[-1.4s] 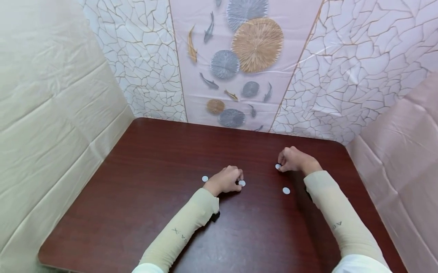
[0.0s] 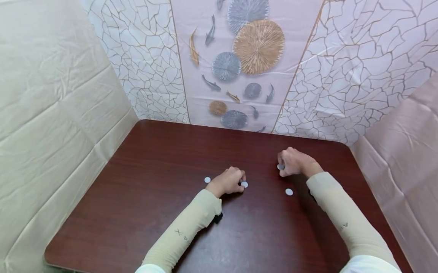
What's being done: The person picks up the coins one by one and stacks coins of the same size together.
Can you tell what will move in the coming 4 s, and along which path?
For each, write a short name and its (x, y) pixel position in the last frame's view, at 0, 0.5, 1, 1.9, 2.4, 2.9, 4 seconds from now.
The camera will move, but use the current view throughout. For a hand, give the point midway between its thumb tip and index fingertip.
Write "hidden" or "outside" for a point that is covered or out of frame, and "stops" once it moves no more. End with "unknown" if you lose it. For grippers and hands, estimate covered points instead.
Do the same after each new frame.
small silver coin: (281, 167) (269, 172) (255, 180) (246, 182) stops
right hand: (285, 168) (275, 174) (261, 182) (252, 184) stops

